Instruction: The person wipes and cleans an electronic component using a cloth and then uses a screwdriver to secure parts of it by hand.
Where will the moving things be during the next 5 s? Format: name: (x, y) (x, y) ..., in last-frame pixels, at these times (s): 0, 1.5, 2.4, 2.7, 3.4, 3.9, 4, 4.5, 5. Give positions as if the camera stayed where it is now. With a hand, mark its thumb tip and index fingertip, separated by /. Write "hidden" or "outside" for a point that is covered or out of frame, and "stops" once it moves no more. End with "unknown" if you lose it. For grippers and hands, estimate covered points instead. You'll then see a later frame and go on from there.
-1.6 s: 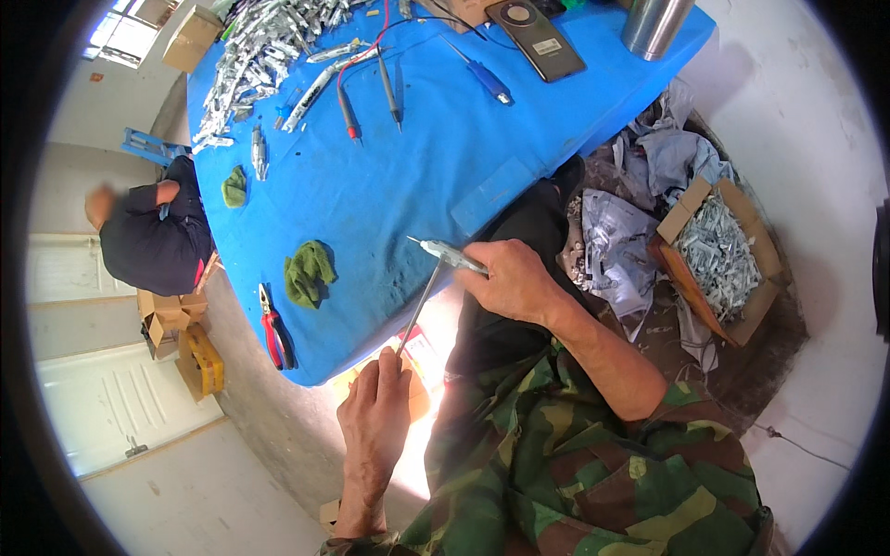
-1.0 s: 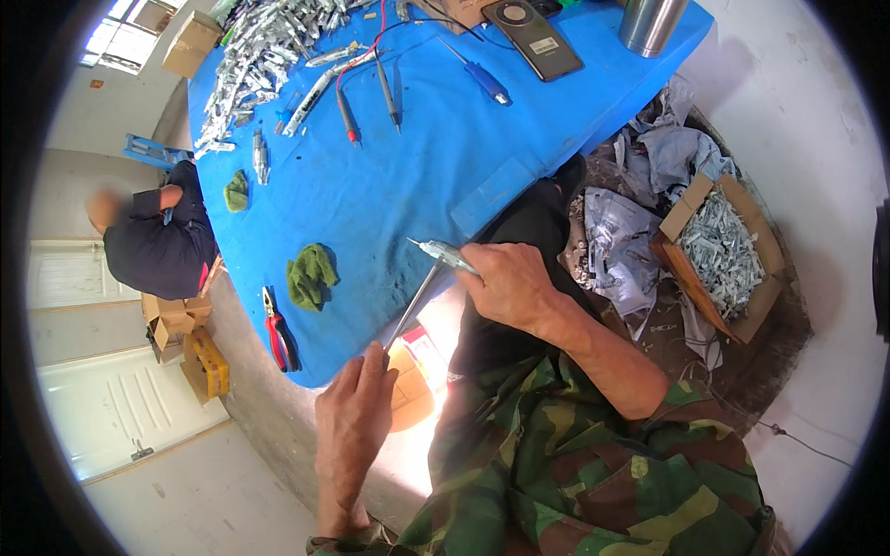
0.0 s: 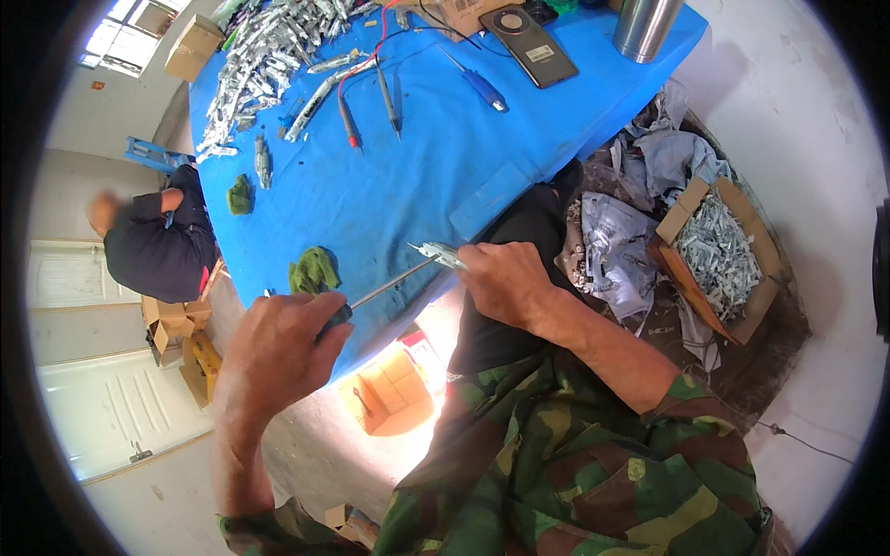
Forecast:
silver metal electronic component: (445, 256) (466, 247) (452, 251) (449, 252) (446, 252) (450, 246) (456, 244) (461, 246) (465, 275)
teal-handled screwdriver: (364, 300) (398, 325) (395, 326) (388, 325) (365, 297) (362, 302) (360, 314) (341, 260) (347, 260)
left hand: (340, 330)/(337, 311) (395, 370)/(378, 336) (376, 372)/(367, 343) (370, 375)/(363, 343) (331, 331)/(337, 297) (333, 335)/(333, 304) (332, 352)/(327, 320) (339, 303)/(325, 281) (406, 302)/(393, 271)
right hand: (465, 275)/(474, 271) (479, 258)/(479, 253) (463, 267)/(470, 254) (462, 270)/(470, 255) (464, 270)/(471, 263) (462, 263)/(468, 247) (468, 259)/(473, 241) (478, 251)/(478, 245) (475, 284)/(470, 272)

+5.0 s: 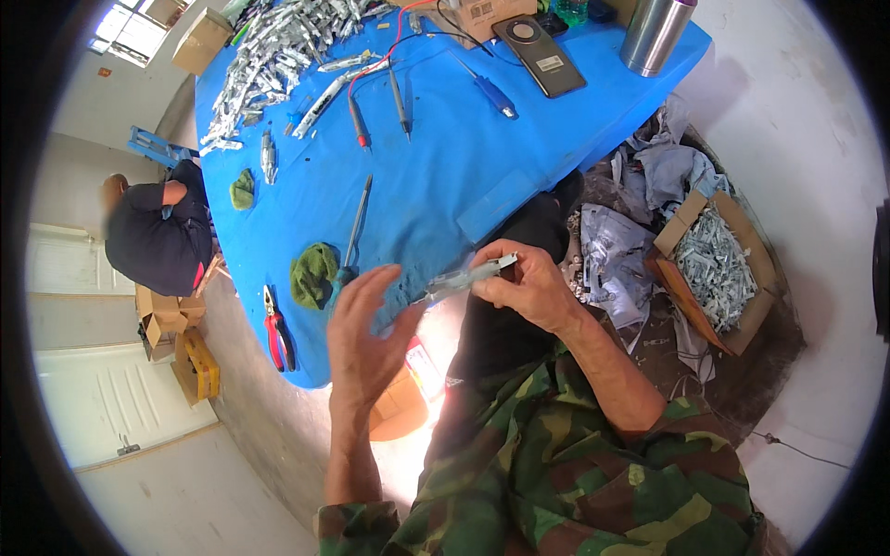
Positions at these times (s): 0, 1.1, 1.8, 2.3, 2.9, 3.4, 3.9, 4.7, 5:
silver metal electronic component: (467, 277) (475, 283) (477, 288) (486, 297) (481, 300) (480, 318) (463, 320) (465, 301) (472, 298)
left hand: (408, 303)/(395, 270) (457, 318)/(456, 311) (463, 323)/(458, 311) (484, 337)/(471, 314) (486, 325)/(465, 303) (464, 314)/(462, 299) (448, 316)/(448, 299) (286, 337)/(256, 337) (291, 341)/(279, 343)
right hand: (477, 286)/(472, 274) (469, 315)/(468, 286) (474, 315)/(468, 281) (498, 309)/(467, 274) (487, 313)/(476, 289) (478, 326)/(478, 310) (463, 331)/(462, 312) (460, 302)/(463, 296) (467, 288)/(470, 287)

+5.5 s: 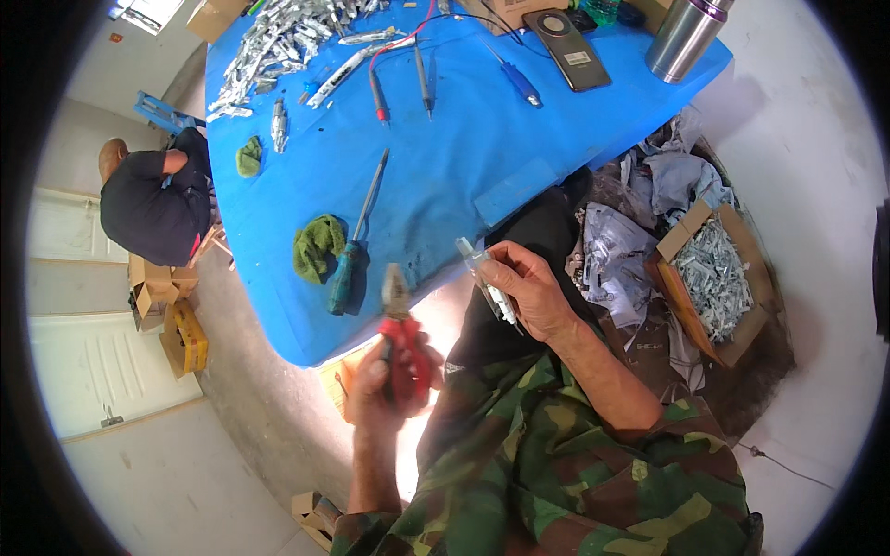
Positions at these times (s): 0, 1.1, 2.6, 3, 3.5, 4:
silver metal electronic component: (487, 279) (506, 272) (503, 287) (495, 277) (504, 273) (509, 287)
red-handled pliers: (400, 338) (470, 325) (444, 324) (443, 322) (446, 316) (436, 319)
left hand: (367, 364)/(414, 326) (476, 356)/(476, 327) (438, 343)/(434, 316) (436, 348)/(429, 322) (435, 342)/(429, 313) (424, 339)/(424, 312)
right hand: (485, 264)/(478, 264) (499, 277)/(501, 266) (501, 294)/(494, 283) (491, 286)/(493, 272) (504, 282)/(513, 273) (516, 281)/(509, 284)

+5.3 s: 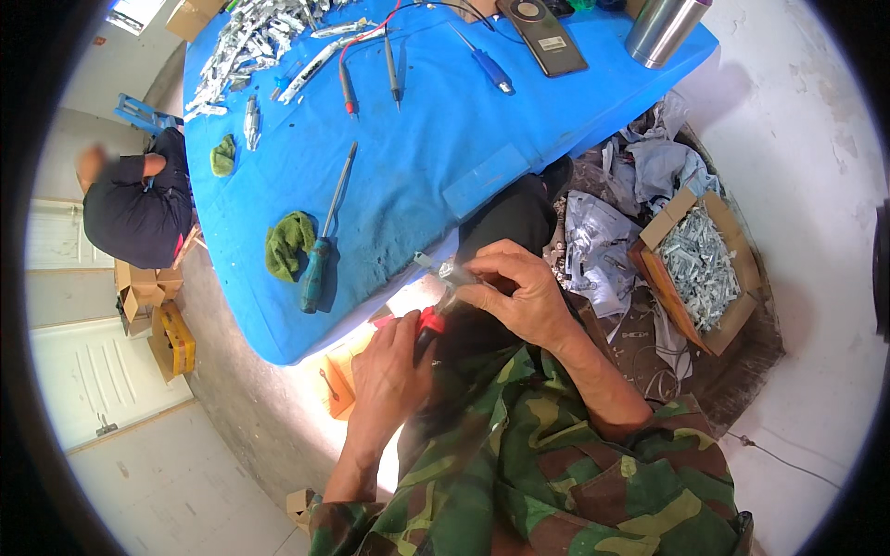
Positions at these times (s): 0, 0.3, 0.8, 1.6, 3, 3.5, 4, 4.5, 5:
silver metal electronic component: (459, 278) (459, 277) (460, 280) (454, 271) (448, 266) (449, 265) (443, 276) (443, 271) (453, 258)
red-handled pliers: (430, 322) (425, 322) (440, 324) (428, 322) (417, 320) (407, 317) (398, 322) stops
left hand: (429, 345)/(417, 316) (430, 345)/(416, 316) (439, 346)/(427, 322) (422, 343)/(417, 325) (408, 342)/(405, 327) (402, 335)/(393, 321) (387, 337)/(377, 329) (398, 345)/(391, 318) (403, 348)/(394, 318)
right hand: (461, 296)/(467, 270) (467, 292)/(474, 268) (473, 293)/(473, 272) (461, 282)/(471, 271) (463, 281)/(470, 267) (457, 286)/(474, 272) (451, 294)/(472, 289) (448, 285)/(465, 280) (457, 279)/(470, 275)

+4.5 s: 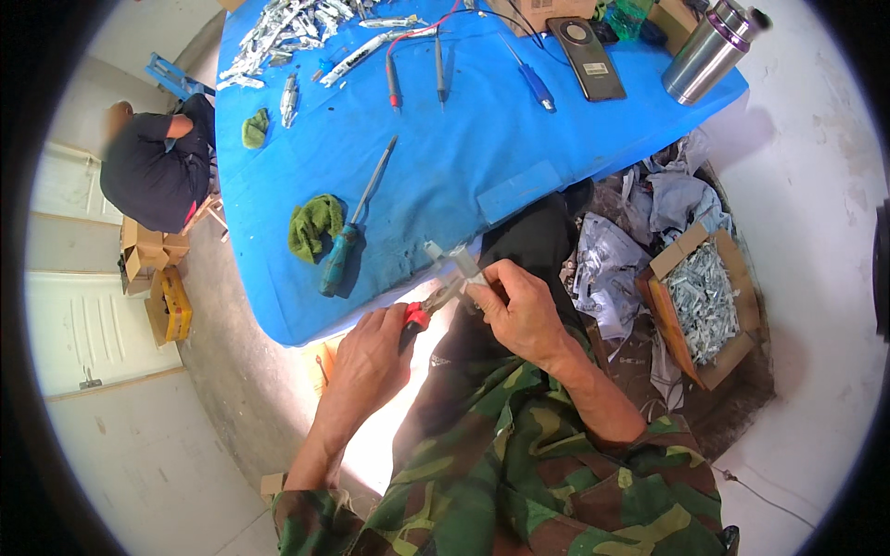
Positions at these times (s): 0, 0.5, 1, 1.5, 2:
silver metal electronic component: (466, 272) (477, 261) (479, 260) (512, 240) (537, 243)
red-handled pliers: (416, 317) (416, 322) (409, 323) (376, 154) (461, 295)
left hand: (411, 339)/(408, 311) (416, 343)/(410, 312) (417, 335)/(412, 319) (396, 190)/(388, 185) (467, 319)/(463, 303)
right hand: (470, 286)/(486, 284) (479, 281)/(491, 279) (481, 278)/(498, 272) (515, 257)/(517, 262) (545, 259)/(514, 254)

